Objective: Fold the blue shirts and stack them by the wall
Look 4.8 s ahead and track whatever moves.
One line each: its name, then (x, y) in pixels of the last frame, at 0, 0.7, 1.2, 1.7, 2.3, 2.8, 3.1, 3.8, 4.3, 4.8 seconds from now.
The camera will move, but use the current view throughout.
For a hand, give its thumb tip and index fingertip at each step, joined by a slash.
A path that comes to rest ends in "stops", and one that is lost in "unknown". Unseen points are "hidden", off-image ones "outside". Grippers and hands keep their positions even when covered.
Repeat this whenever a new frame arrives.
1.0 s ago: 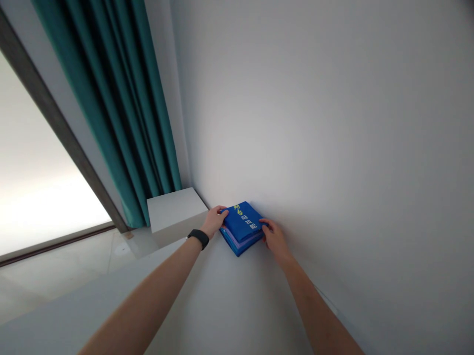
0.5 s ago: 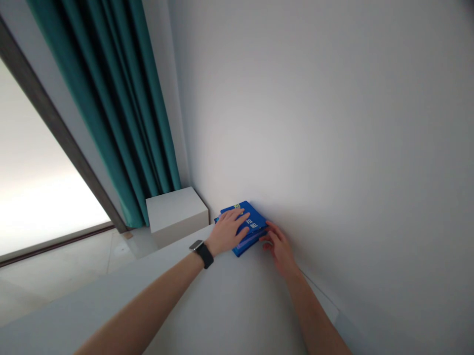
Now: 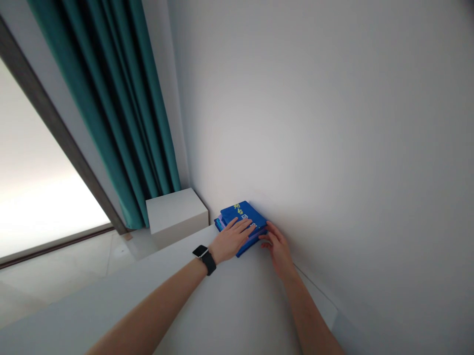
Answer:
left hand: (249, 239)/(257, 228) (244, 240)/(248, 224) (243, 238)/(249, 224) (233, 231)/(235, 217) (249, 230)/(241, 212) (247, 227)/(235, 210) (249, 228)/(236, 211) (250, 228)/(237, 211) (240, 248)/(241, 228) (239, 252)/(240, 233)
right hand: (268, 232)/(267, 223) (267, 230)/(269, 218) (266, 229)/(265, 219) (270, 235)/(268, 224) (259, 244)/(254, 228) (259, 226)/(250, 218) (242, 209)/(235, 204) (239, 212)/(235, 207) (263, 225)/(263, 211) (259, 241)/(257, 223)

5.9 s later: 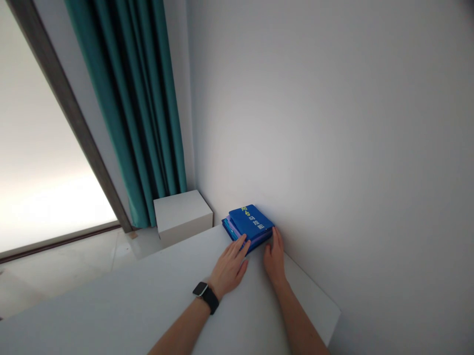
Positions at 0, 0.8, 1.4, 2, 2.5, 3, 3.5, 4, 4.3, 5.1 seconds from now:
left hand: (245, 261)/(252, 241) (244, 260)/(251, 242) (234, 263)/(238, 243) (183, 285)/(191, 272) (89, 350)/(108, 340) outside outside unknown
right hand: (270, 244)/(273, 227) (269, 243)/(272, 226) (257, 255)/(255, 237) (213, 287)/(207, 267) (145, 316)/(145, 299) outside outside outside unknown

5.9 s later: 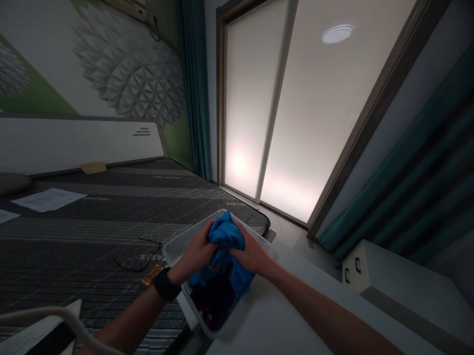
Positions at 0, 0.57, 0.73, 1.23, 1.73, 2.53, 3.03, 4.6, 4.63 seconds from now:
bright blue T-shirt with green logo: (226, 247) (262, 263) (272, 291) (300, 315) (329, 348) outside outside outside outside
left hand: (219, 240)/(224, 224) (221, 236)/(225, 228) (244, 257)/(245, 247) (298, 310)/(298, 276) (288, 289)/(288, 275) outside outside (370, 354)/outside (377, 354)/outside
right hand: (228, 248)/(231, 216) (287, 252)/(275, 248) (294, 266)/(284, 267) (314, 291)/(304, 280) outside/(353, 339) outside outside outside outside

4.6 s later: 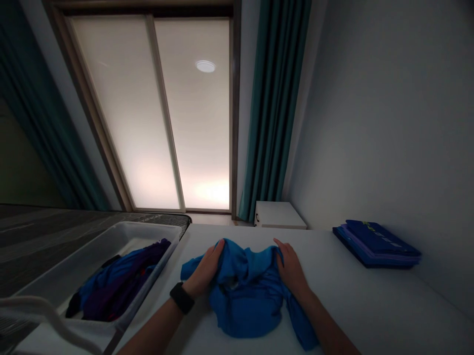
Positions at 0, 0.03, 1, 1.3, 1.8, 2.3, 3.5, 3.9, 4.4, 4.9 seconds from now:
bright blue T-shirt with green logo: (249, 284) (250, 284) (254, 289) (252, 295) (258, 289) (260, 284) (256, 269) (250, 263) (247, 255) (250, 255)
left hand: (222, 242)/(226, 252) (223, 240)/(227, 251) (217, 251)/(222, 240) (232, 265)/(240, 263) (216, 250)/(220, 250) (232, 263)/(238, 261) (242, 271)/(246, 266) (227, 255)/(225, 252) (249, 282)/(252, 268) (228, 259)/(231, 263)

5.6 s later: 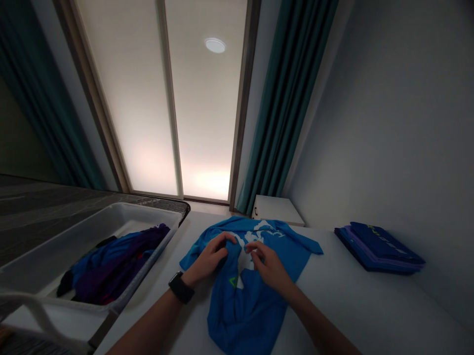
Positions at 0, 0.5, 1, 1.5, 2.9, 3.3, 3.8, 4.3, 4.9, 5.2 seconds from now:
bright blue T-shirt with green logo: (252, 271) (258, 268) (258, 252) (259, 243) (250, 205) (248, 226) (247, 252) (253, 256) (264, 261) (264, 262)
left hand: (228, 251)/(235, 245) (243, 258)/(239, 248) (219, 242)/(223, 234) (212, 237)/(216, 244) (228, 204)/(230, 196) (222, 230)/(225, 220) (204, 276)/(214, 261) (240, 261)/(249, 247) (257, 264)/(260, 250) (251, 267)/(250, 249)
right hand: (248, 256)/(241, 250) (257, 234)/(257, 237) (292, 237)/(286, 237) (266, 272)/(251, 258) (278, 205)/(274, 203) (271, 239)/(265, 232) (291, 293)/(272, 272) (274, 259)/(262, 254) (273, 269)/(275, 250) (274, 271)/(277, 252)

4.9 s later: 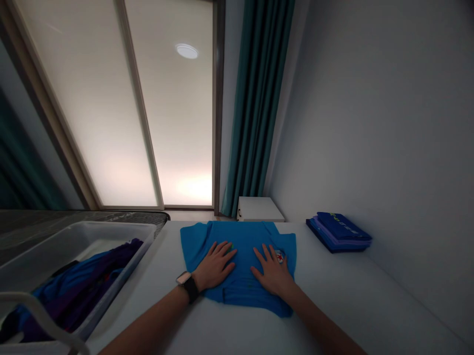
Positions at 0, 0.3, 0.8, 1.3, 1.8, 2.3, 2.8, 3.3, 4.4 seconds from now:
bright blue T-shirt with green logo: (242, 260) (242, 261) (227, 268) (229, 270) (228, 274) (234, 277) stops
left hand: (234, 264)/(238, 250) (229, 269)/(228, 251) (212, 269)/(208, 251) (209, 258)/(204, 243) (206, 260)/(203, 244) (206, 259)/(206, 247) (202, 258)/(199, 252) (206, 240)/(204, 229) (229, 250)/(227, 237)
right hand: (251, 266)/(253, 248) (251, 268)/(255, 250) (238, 274)/(241, 253) (242, 263)/(245, 250) (240, 265)/(240, 249) (250, 270)/(255, 252) (237, 265)/(237, 250) (237, 265)/(236, 251) (241, 266)/(238, 253)

